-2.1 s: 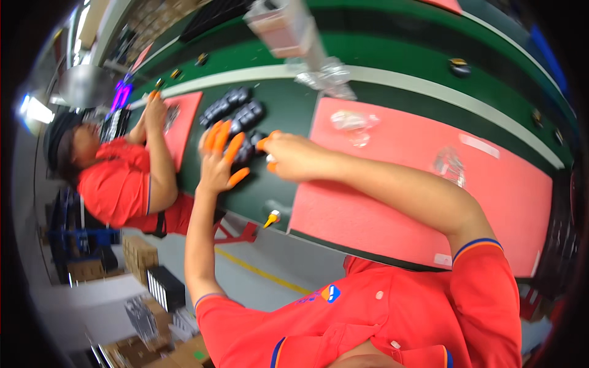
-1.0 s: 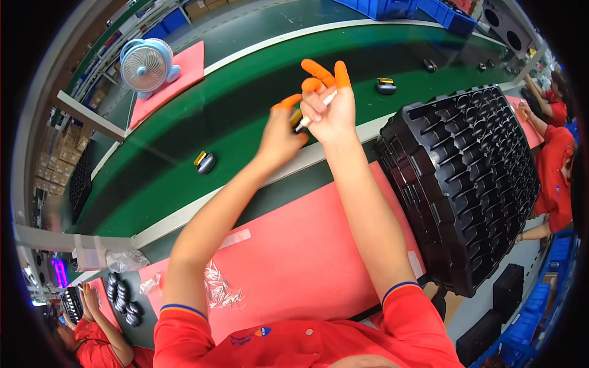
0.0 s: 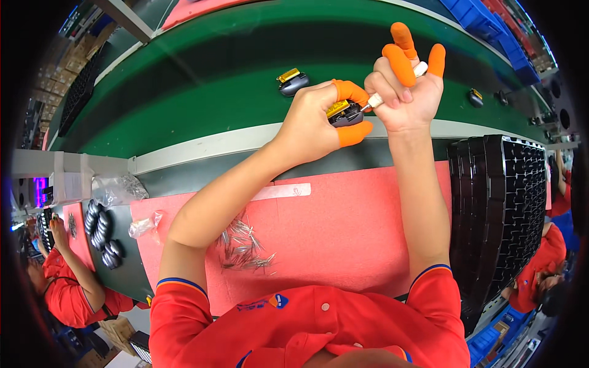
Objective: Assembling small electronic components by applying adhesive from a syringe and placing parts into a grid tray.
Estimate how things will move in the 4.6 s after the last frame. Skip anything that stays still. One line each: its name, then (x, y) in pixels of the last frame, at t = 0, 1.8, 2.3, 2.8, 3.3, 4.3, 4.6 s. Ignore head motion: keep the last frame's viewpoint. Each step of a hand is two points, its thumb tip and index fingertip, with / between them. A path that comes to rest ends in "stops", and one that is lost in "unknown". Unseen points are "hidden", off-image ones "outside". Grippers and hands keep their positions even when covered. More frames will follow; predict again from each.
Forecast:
white adhesive applicator: (396, 86) (401, 93) (401, 106) (363, 84) (370, 87) (392, 88) (392, 87)
dark earbud case with yellow tape: (344, 113) (350, 119) (351, 120) (321, 75) (345, 77) stops
left hand: (364, 130)/(363, 104) (366, 131)/(364, 107) (363, 127)/(358, 106) (313, 87)/(318, 57) (301, 79)/(286, 23) (224, 98)/(182, 68) (244, 108)/(211, 68)
right hand: (442, 47)/(392, 25) (444, 50)/(405, 31) (446, 67)/(403, 48) (385, 53)/(354, 47) (383, 53)/(352, 47) (409, 58)/(380, 44) (411, 59)/(383, 44)

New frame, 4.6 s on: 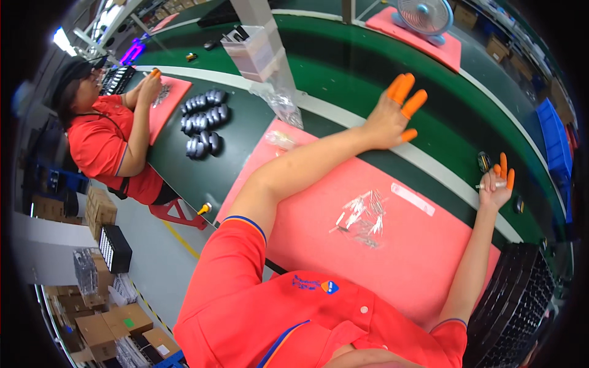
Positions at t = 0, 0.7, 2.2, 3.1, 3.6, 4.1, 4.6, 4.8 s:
white adhesive applicator: (492, 185) (482, 186) (537, 284) (544, 277) (540, 300) (538, 303) (500, 189) (479, 165)
dark earbud case with yellow tape: (191, 57) hidden (292, 60) (296, 43) (362, 57) (363, 63) (465, 106) (498, 144)
left hand: (414, 134)/(426, 96) (411, 134)/(420, 102) (307, 51)/(280, 53) (293, 46)/(279, 36) (332, 58)/(335, 55) (328, 56)/(332, 56) (404, 80)/(405, 74) (446, 131)/(451, 128)
right hand: (512, 173)/(503, 153) (494, 170)/(491, 153) (525, 246)/(525, 191) (548, 259)/(556, 196) (553, 242)/(558, 176) (564, 242)/(566, 176) (533, 152)/(517, 111) (511, 131)/(492, 103)

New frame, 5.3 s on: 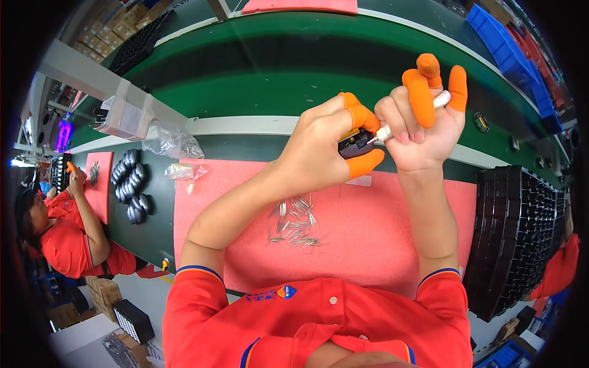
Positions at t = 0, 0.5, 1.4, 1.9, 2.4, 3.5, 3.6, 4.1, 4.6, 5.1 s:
white adhesive applicator: (412, 116) (450, 116) (419, 105) (393, 142) (319, 147) (309, 149) (308, 148) (317, 148) (320, 142) hidden
dark earbud case with yellow tape: (356, 144) (359, 131) (250, 98) (256, 91) (260, 96) (306, 97) stops
left hand: (371, 158)/(370, 129) (371, 150)/(386, 113) (339, 98)/(342, 74) (312, 79)/(307, 66) (317, 84)/(314, 69) (318, 95)/(317, 73) (315, 94)/(315, 73) (329, 94)/(332, 89) (327, 87)/(328, 84) (325, 88)/(326, 84)
right hand: (464, 74)/(426, 57) (508, 85)/(484, 54) (459, 62)/(429, 44) (407, 88)/(382, 107) (299, 149)/(297, 160) (293, 158)/(288, 160) (290, 159)/(286, 161) (297, 154)/(291, 156) (301, 150)/(294, 152) unknown

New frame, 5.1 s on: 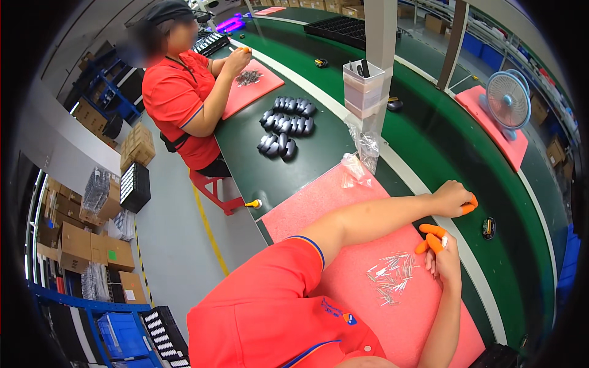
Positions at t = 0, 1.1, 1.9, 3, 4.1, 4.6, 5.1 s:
white adhesive applicator: hidden (444, 242) (444, 243) (442, 243) (495, 257) (436, 248) (440, 255)
dark earbud case with yellow tape: (395, 105) (395, 105) (395, 105) (395, 105) (494, 223) (481, 213) (468, 205)
left hand: (469, 208)/(471, 206) (470, 207)/(472, 205) (469, 207)/(471, 205) (459, 164)/(461, 142) (471, 220)/(484, 205) (471, 201)/(476, 176) (441, 295)/(456, 288)

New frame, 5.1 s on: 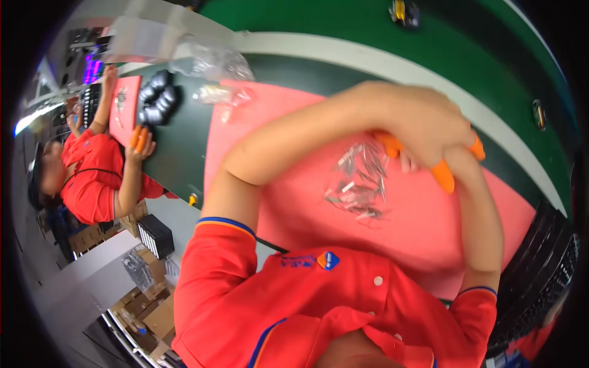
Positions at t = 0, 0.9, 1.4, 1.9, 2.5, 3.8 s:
white adhesive applicator: (414, 122) (436, 141) (441, 146) (432, 153) (414, 179) hidden
left hand: (442, 184)/(463, 159) (491, 148)/(488, 164) (496, 156)/(497, 160) (478, 153)/(477, 159) (473, 146)/(478, 143) (436, 167)/(452, 147)
right hand: (397, 118)/(392, 128) (406, 140)/(393, 133) (411, 147)/(397, 143) (402, 149)/(392, 150) (416, 169)/(418, 159) (406, 149)/(401, 162)

